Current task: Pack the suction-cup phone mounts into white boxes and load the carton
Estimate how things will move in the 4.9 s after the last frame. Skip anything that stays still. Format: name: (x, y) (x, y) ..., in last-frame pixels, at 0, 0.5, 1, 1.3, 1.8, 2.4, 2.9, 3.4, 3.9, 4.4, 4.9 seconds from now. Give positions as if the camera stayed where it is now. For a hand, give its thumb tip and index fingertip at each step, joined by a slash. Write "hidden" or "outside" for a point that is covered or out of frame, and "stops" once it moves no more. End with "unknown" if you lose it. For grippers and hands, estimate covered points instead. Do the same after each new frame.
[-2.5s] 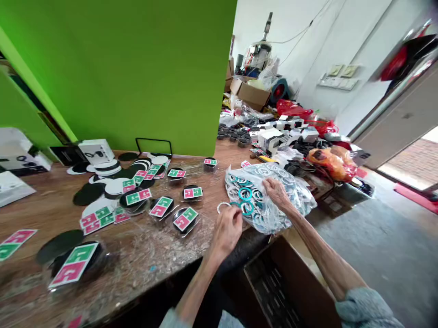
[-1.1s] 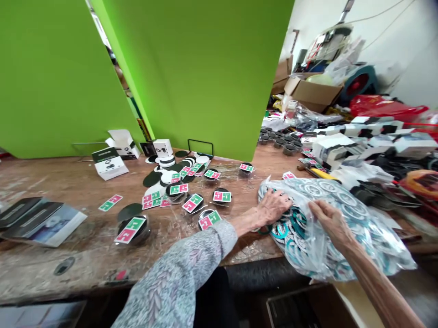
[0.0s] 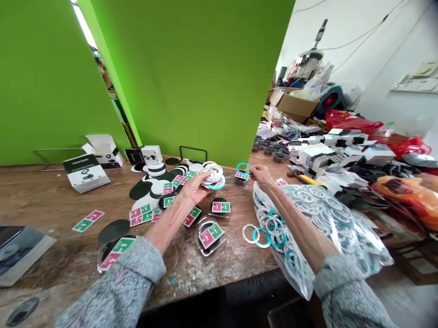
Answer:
bunch of white and teal rings: (213, 176) (196, 177) (195, 186) (191, 187) (164, 185) (175, 192) (183, 196) (180, 203) (168, 206) (165, 211) (145, 218)
teal ring: (243, 168) (239, 176) (236, 191) stops
white ring: hidden hidden hidden hidden hidden hidden (191, 190) (219, 209) hidden hidden hidden
white ring: hidden hidden hidden hidden hidden hidden hidden hidden (195, 197) (194, 208) (194, 219)
white ring: hidden hidden hidden hidden hidden hidden hidden hidden hidden (167, 207) (202, 231)
left hand: (213, 173)/(213, 169) (196, 174)/(197, 169) (195, 182)/(196, 180) (192, 182)/(194, 181) (166, 180)/(168, 176) (176, 185)/(179, 182) (184, 189)/(186, 187) (181, 196)/(183, 193) (170, 197)/(171, 194) (168, 201)/(168, 199) (148, 209)/(152, 202)
right hand: (248, 166)/(249, 172) (237, 183)/(236, 172) (220, 184)/(219, 183) (196, 179)/(201, 181) (207, 176)/(209, 179) (181, 183)/(186, 185) (192, 186)/(196, 188) (222, 199)/(222, 202) (194, 199)/(201, 202) (173, 206)/(181, 208) (202, 223)/(210, 227)

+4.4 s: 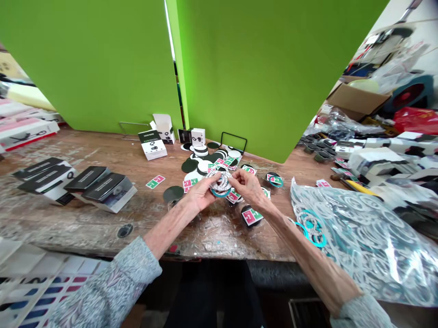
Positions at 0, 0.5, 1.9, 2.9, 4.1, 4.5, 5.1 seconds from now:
bunch of white and teal rings: (220, 181) (209, 183) (153, 191) (193, 169) (305, 227) stops
white ring: (238, 186) (235, 195) stops
white ring: (224, 179) (253, 204) (251, 218) stops
left hand: (223, 174)/(222, 172) (209, 177)/(211, 172) (156, 184)/(160, 181) (198, 162)/(197, 161) (205, 173)/(200, 167) (205, 176)/(205, 165) (205, 180)/(203, 167)
right hand: (230, 178)/(234, 182) (253, 198)/(258, 204) (180, 186)/(184, 190) (202, 158)/(195, 167) unknown

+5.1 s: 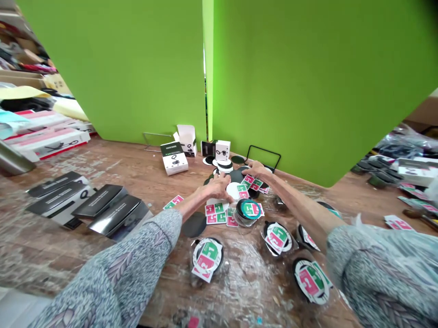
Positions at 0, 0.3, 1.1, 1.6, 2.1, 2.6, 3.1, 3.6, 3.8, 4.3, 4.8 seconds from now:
stack of black and white discs: (222, 188) (211, 182) (251, 207) (304, 289) (289, 304) (309, 297) (322, 275) (333, 279) (330, 277) (309, 255) (303, 251)
glossy black disc: hidden (241, 159) (310, 235) (335, 291) stops
white disc: hidden hidden hidden (308, 281) (287, 239) (298, 243) stops
white disc: hidden hidden hidden hidden (286, 280) (330, 231) hidden hidden hidden (326, 238) (326, 238)
glossy black disc: hidden hidden hidden hidden hidden hidden (324, 274) (331, 263) (329, 247) (331, 207) (337, 212)
left hand: (233, 205)/(231, 187) (234, 175)/(225, 163) (245, 194)/(245, 193) (306, 272)/(287, 257) (298, 294)/(277, 278) (318, 276)/(296, 266) (337, 257)/(312, 248) (356, 271)/(327, 250) (355, 265)/(328, 251) (327, 244)/(303, 236) (315, 238)/(296, 233)

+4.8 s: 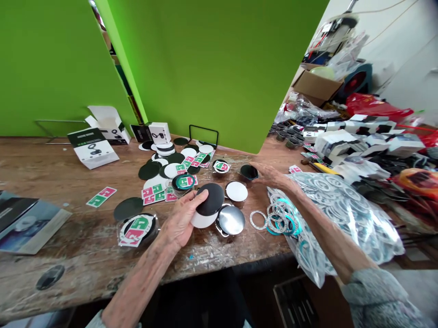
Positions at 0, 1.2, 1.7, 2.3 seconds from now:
stack of black and white discs: (207, 204) (195, 198) hidden hidden
glossy black disc: (210, 199) (217, 169) stops
glossy black disc: hidden (196, 186) (181, 184) (169, 193)
white disc: (203, 217) (191, 211) (181, 247) (168, 237)
left hand: (212, 192)/(207, 193) (197, 195)/(194, 195) (186, 227)/(186, 230) (148, 259)/(155, 257)
right hand: (253, 181)/(246, 167) (215, 167)/(215, 172) (189, 173)/(189, 172) (173, 229)/(178, 233)

